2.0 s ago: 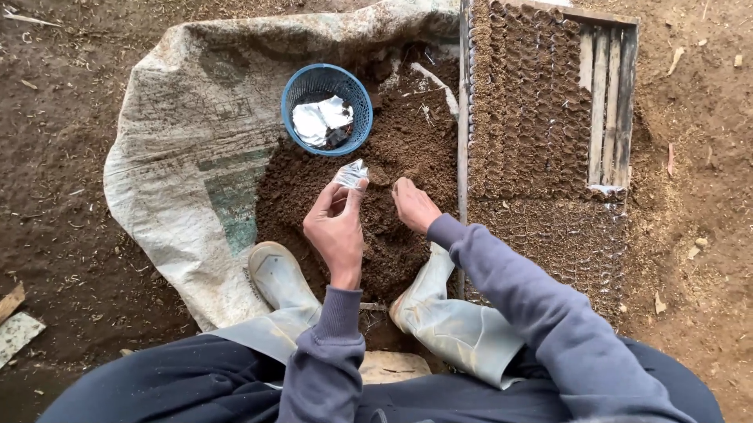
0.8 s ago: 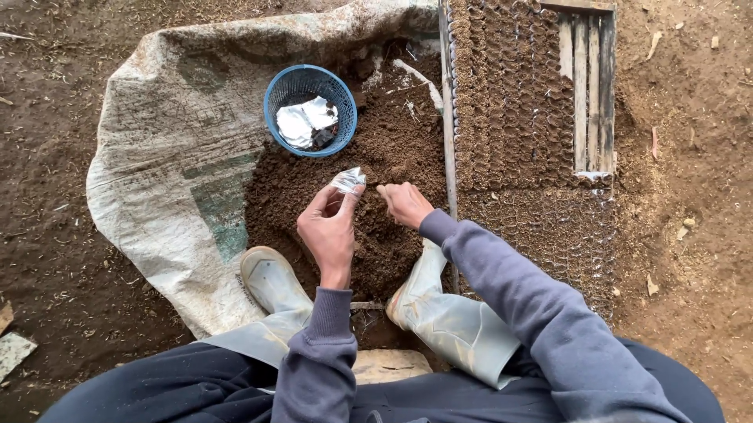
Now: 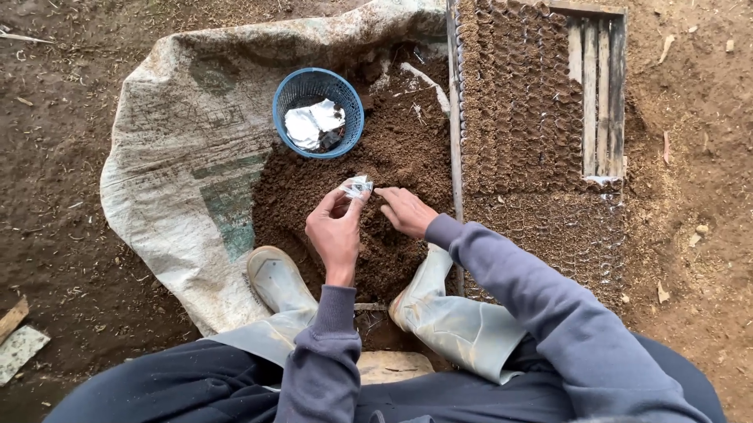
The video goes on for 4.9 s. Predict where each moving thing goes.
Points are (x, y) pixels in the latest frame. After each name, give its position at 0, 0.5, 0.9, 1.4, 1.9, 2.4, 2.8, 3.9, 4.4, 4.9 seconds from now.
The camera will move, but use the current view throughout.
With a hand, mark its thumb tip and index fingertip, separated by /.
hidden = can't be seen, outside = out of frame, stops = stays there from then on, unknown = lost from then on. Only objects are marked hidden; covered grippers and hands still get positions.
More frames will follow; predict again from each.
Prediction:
small clear plastic seedling bag: (356, 188) (372, 212) (376, 229) (377, 227) (390, 224) (382, 225) (381, 223) (382, 223) (383, 222) (375, 219)
left hand: (365, 193)/(350, 183) (373, 218)/(368, 206) (362, 232)/(369, 224) (362, 237)/(370, 230) (379, 229)/(385, 223) (378, 233)/(379, 218) (379, 234)/(379, 218) (380, 233)/(380, 222) (378, 229)/(380, 217) (372, 225)/(371, 210)
right hand: (383, 208)/(376, 192) (381, 219)/(390, 222) (390, 222)/(380, 222) (397, 230)/(377, 218) (390, 228)/(392, 227) (384, 219)/(395, 235) (388, 222)/(386, 226) (388, 221)/(383, 222) (386, 221)/(388, 225) (390, 256)/(382, 224)

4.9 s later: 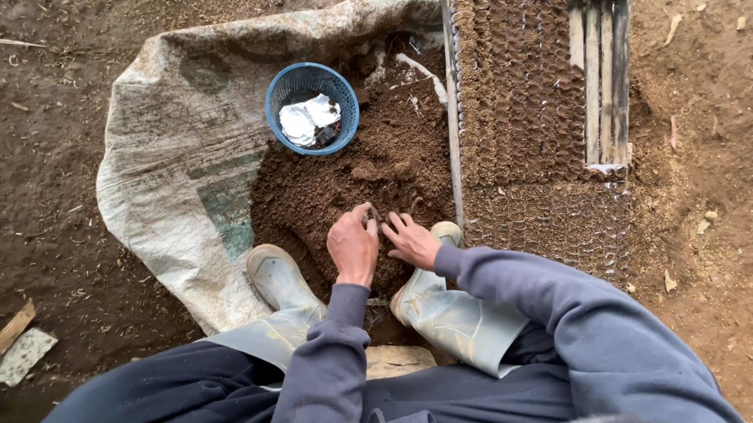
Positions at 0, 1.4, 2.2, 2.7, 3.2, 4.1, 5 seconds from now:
small clear plastic seedling bag: (372, 217) (386, 216) (393, 216) (390, 216) (390, 212) (383, 213) (391, 215)
left hand: (370, 224)/(367, 209) (384, 222)/(375, 213) (369, 207)/(398, 219) (369, 206)/(395, 218) (373, 205)/(396, 216) (365, 194)/(384, 209) (370, 195)/(396, 219)
right hand: (390, 253)/(381, 222) (397, 220)/(401, 219) (406, 217)/(400, 211) (415, 211)/(396, 201) (403, 221)/(402, 218) (395, 229)/(385, 224) (400, 206)/(393, 203)

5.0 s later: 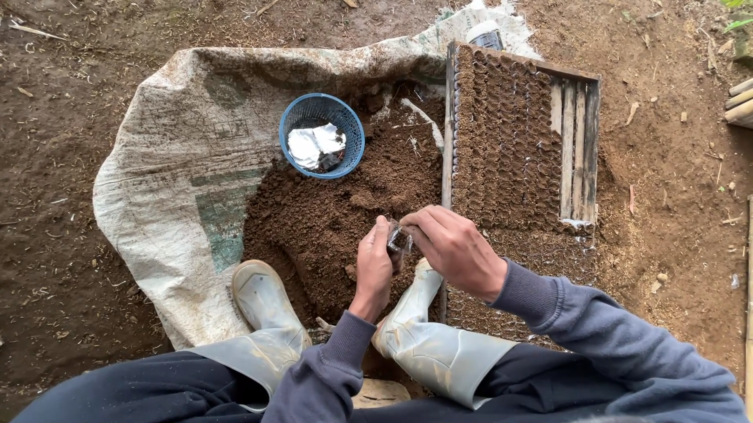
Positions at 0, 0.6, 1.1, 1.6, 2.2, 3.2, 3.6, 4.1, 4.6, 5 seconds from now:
small clear plastic seedling bag: (399, 236) (391, 233) (392, 234) (388, 232) (393, 232) (396, 233) (391, 231) (355, 218) (367, 226) (384, 234)
left hand: (381, 215)/(403, 240) (369, 215)/(391, 232) (377, 216)/(400, 235) (367, 217)/(392, 231) (375, 214)/(396, 228) (375, 215)/(393, 232) (378, 213)/(393, 239) (335, 207)/(364, 218) (350, 213)/(376, 226) (368, 218)/(390, 237)
right hand: (410, 228)/(402, 225) (401, 255)/(405, 254) (405, 249)/(406, 246) (396, 254)/(397, 239) (401, 240)/(399, 222) (408, 251)/(407, 227) (401, 222)/(396, 217) (370, 269)/(363, 249) (378, 271)/(377, 267) (406, 227)/(404, 221)

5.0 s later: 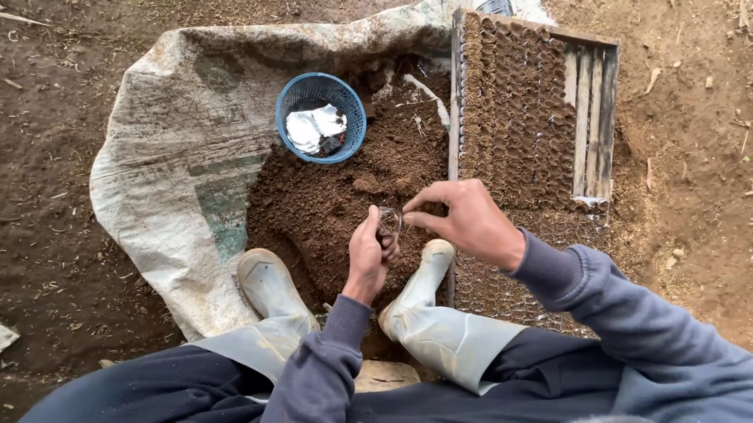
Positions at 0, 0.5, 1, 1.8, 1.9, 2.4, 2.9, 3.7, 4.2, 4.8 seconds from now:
small clear plastic seedling bag: (388, 222) (392, 226) (393, 228) (400, 228) (401, 228) (392, 219) (390, 217) (390, 218) (388, 219) (359, 209)
left hand: (371, 206)/(394, 225) (379, 208)/(403, 224) (380, 211)/(407, 213) (386, 209)/(408, 224) (389, 212)/(406, 220) (380, 209)/(398, 219) (373, 205)/(389, 218) (374, 206)/(392, 217) (367, 203)/(401, 211) (335, 193)/(363, 213)
right hand: (410, 216)/(408, 209) (406, 228)/(400, 223) (406, 225)/(395, 219) (409, 217)/(402, 215) (408, 215)/(402, 211) (399, 228)/(405, 223) (403, 225)/(408, 226) (409, 216)/(404, 219) (395, 230)/(397, 227) (382, 276)/(371, 243)

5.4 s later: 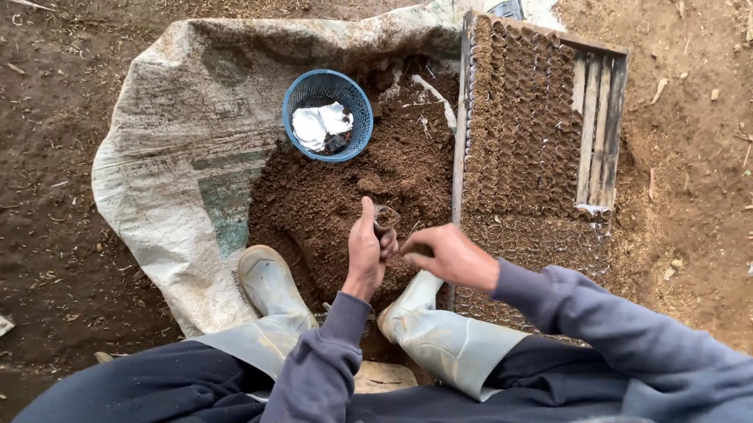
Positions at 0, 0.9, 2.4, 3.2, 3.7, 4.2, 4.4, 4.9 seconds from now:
small clear plastic seedling bag: (384, 220) (401, 230) (396, 225) (405, 216) (417, 220) (407, 209) stops
left hand: (364, 199)/(390, 227) (383, 209)/(415, 227) (377, 203)/(411, 224) (382, 204)/(413, 223) (431, 241)/(432, 203) (407, 212)/(413, 189) (411, 214)/(416, 190) (416, 216)/(414, 192)
right hand: (404, 259)/(405, 259) (417, 225)/(402, 219) (411, 231)/(399, 226) (401, 238)/(408, 201) (430, 228)/(424, 204) (421, 221)/(415, 212) (422, 225)/(417, 211) (420, 218)/(423, 211)

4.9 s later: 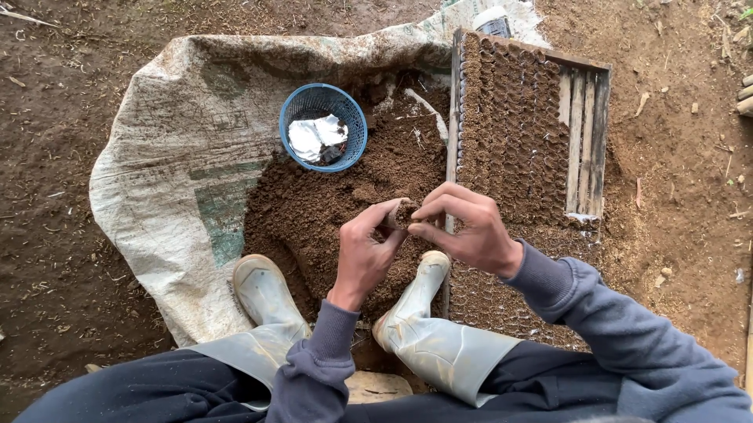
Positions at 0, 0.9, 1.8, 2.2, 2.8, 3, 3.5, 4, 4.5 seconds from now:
small clear plastic seedling bag: (402, 215) (401, 218) (402, 219) (400, 218) (401, 217) (409, 210) (417, 211) (587, 104) (565, 122)
left hand: (408, 224)/(405, 200) (416, 224)/(410, 202) (408, 223)/(407, 202) (404, 224)/(407, 199) (407, 224)/(409, 204) (410, 215)/(411, 202) (417, 227)/(407, 206) (422, 216)/(409, 190) (412, 217)/(403, 198)
right hand: (411, 225)/(414, 218) (407, 221)/(403, 217) (402, 239)/(400, 201) (413, 230)/(406, 211) (406, 228)/(400, 201) (413, 215)/(411, 195) (431, 206)/(421, 200) (590, 103)/(590, 96) (566, 117)/(565, 112)

